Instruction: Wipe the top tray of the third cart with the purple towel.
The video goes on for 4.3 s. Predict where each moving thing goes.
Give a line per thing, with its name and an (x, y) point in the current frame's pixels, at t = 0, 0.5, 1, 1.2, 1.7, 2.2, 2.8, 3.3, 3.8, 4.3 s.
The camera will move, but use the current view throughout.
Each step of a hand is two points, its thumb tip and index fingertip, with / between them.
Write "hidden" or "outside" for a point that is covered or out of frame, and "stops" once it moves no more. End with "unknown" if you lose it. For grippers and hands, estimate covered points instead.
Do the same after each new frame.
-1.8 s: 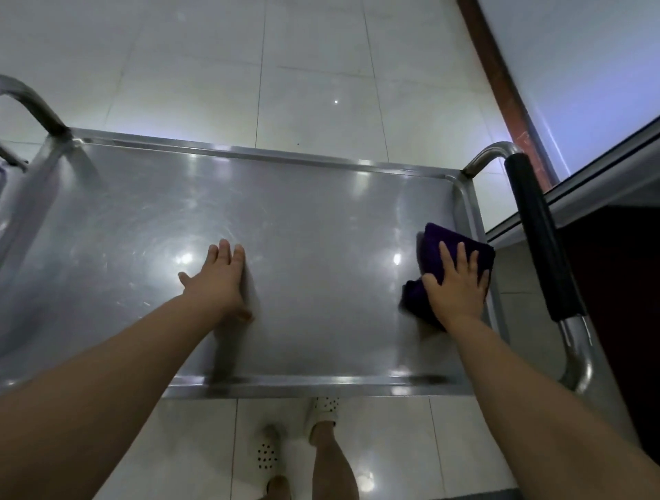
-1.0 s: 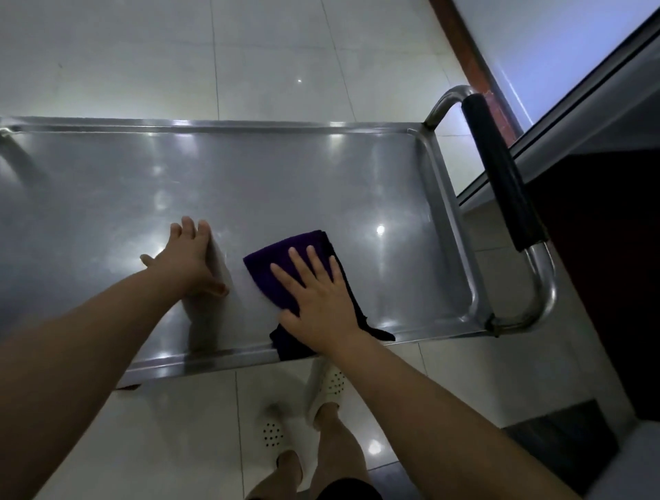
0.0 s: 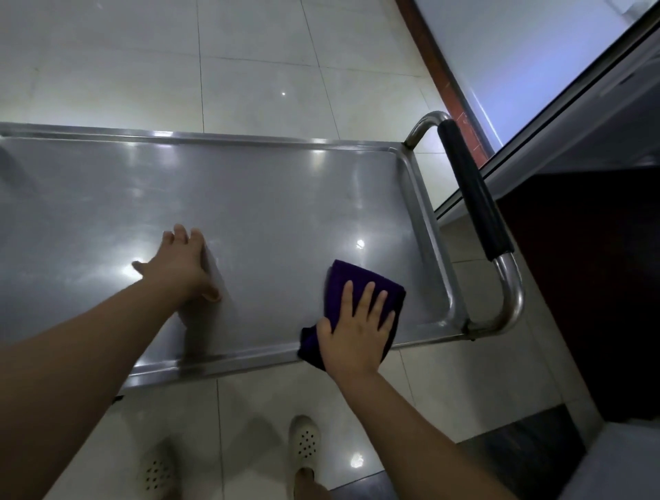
purple towel: (357, 309) (200, 315) (33, 337) outside (119, 292) (119, 253) outside (218, 201) outside (96, 186)
left hand: (220, 299)/(194, 229) outside outside outside outside outside outside outside outside outside
right hand: (327, 314)/(356, 282) (162, 319)/(195, 277) outside/(13, 293) outside (87, 302)/(100, 253) (75, 257)/(108, 217) outside (192, 207)/(212, 175) outside (66, 198)/(72, 155)

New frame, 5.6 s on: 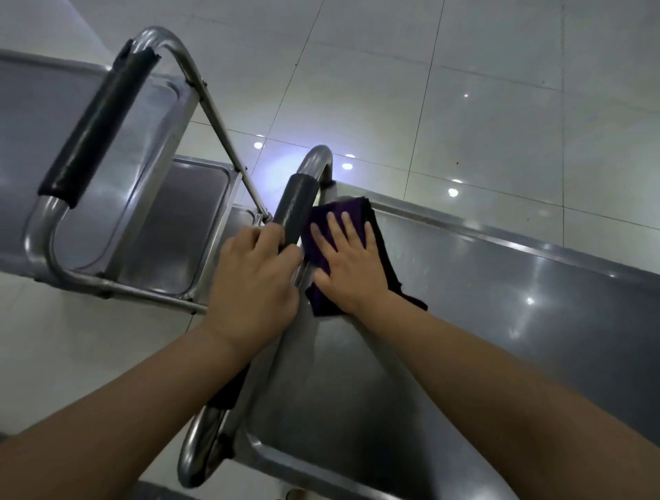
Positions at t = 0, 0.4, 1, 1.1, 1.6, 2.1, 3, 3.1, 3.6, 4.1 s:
purple towel: (348, 254) (300, 390) (338, 466) (370, 475) outside outside outside outside outside (596, 473)
left hand: (280, 276)/(284, 267) (284, 278)/(288, 257) (304, 322)/(318, 287) (326, 359)/(335, 332) (490, 493)/(489, 464) outside outside outside outside/(526, 491) outside/(526, 459)
right hand: (317, 266)/(316, 223) (266, 407)/(266, 351) outside/(311, 461) outside/(343, 471) outside outside outside outside outside (574, 460)/(602, 445)

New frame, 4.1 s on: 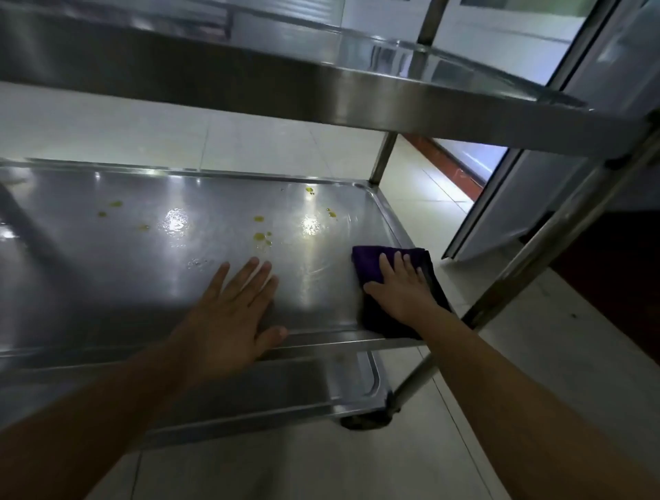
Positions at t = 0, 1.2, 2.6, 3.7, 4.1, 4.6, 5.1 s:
purple towel: (397, 287) (351, 309) (286, 315) (267, 301) (247, 295) (239, 220) (197, 294)
left hand: (283, 329)/(277, 268) (231, 365)/(225, 264) (194, 367)/(176, 268) (217, 350)/(187, 250) (80, 370)/(74, 265) (92, 361)/(72, 264) (98, 366)/(82, 267)
right hand: (367, 282)/(384, 251) (328, 313)/(306, 292) (265, 321)/(242, 299) (245, 307)/(218, 282) (229, 302)/(197, 284) (212, 216)/(208, 197) (174, 306)/(141, 282)

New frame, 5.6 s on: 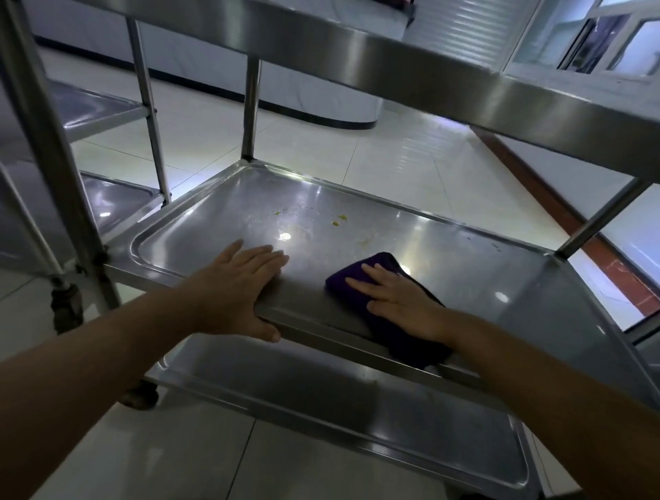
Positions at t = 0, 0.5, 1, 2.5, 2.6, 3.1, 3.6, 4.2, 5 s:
purple towel: (388, 304) (370, 243) (342, 290) (307, 260) (295, 274) (280, 279) (299, 219) (247, 277) (277, 209)
left hand: (283, 337)/(289, 251) (284, 328)/(286, 242) (278, 342)/(283, 250) (234, 326)/(242, 234) (235, 328)/(242, 234) (216, 322)/(233, 239) (215, 321)/(222, 227) (210, 321)/(209, 231) (168, 304)/(172, 256)
right hand: (365, 302)/(345, 278) (351, 232)/(345, 217) (317, 288)/(301, 261) (285, 261)/(270, 234) (274, 277)/(255, 250) (263, 280)/(239, 258) (277, 210)/(273, 194) (217, 283)/(195, 259) (256, 203)/(254, 196)

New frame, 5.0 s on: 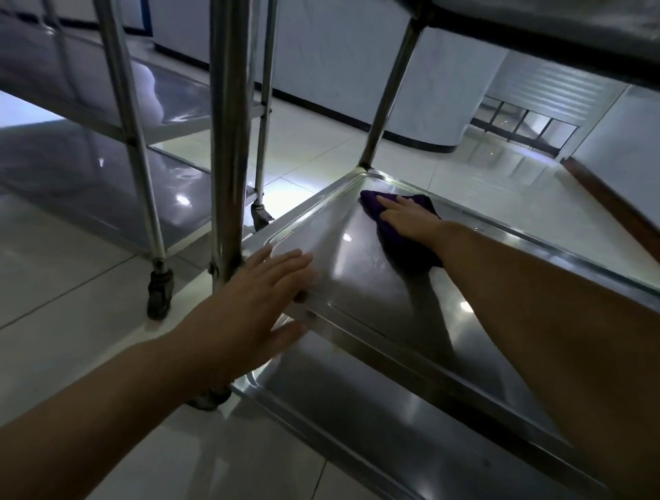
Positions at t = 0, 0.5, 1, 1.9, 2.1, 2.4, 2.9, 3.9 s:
purple towel: (404, 227) (360, 261) (350, 249) (326, 257) (335, 293) (470, 389) (529, 438) (479, 403)
left hand: (315, 328)/(322, 268) (280, 316)/(285, 296) (279, 315)/(284, 296) (278, 313)/(264, 297) (273, 319)/(256, 258) (213, 317)/(252, 269) (214, 323)/(253, 277) (254, 319)/(249, 291)
right hand: (384, 217)/(377, 208) (331, 258)/(313, 230) (330, 253)/(315, 248) (291, 253)/(277, 222) (297, 294)/(277, 269) (418, 391)/(398, 327) (496, 472)/(474, 377) (446, 442)/(436, 349)

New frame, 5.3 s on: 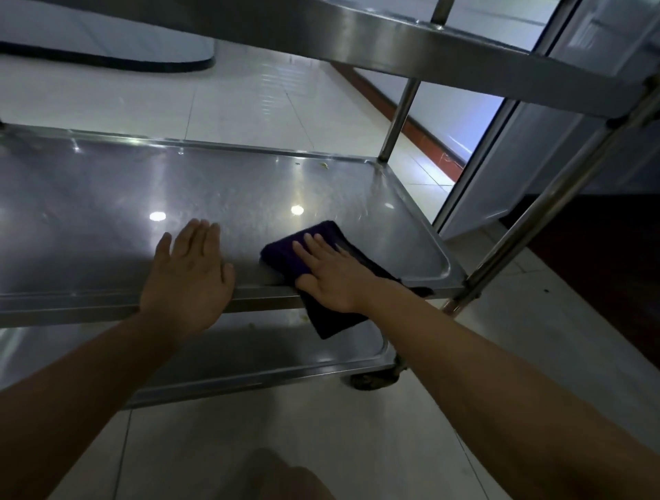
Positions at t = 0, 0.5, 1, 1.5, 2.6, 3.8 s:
purple towel: (324, 273) (361, 248) (343, 243) (331, 222) (225, 197) (290, 248)
left hand: (225, 261)/(212, 224) (225, 263)/(215, 238) (230, 271)/(211, 251) (227, 276)/(204, 257) (50, 306)/(56, 218) (78, 325)/(49, 233)
right hand: (297, 274)/(296, 238) (337, 247)/(340, 218) (307, 231)/(319, 205) (305, 217)/(303, 195) (194, 186)/(202, 167) (255, 235)/(272, 213)

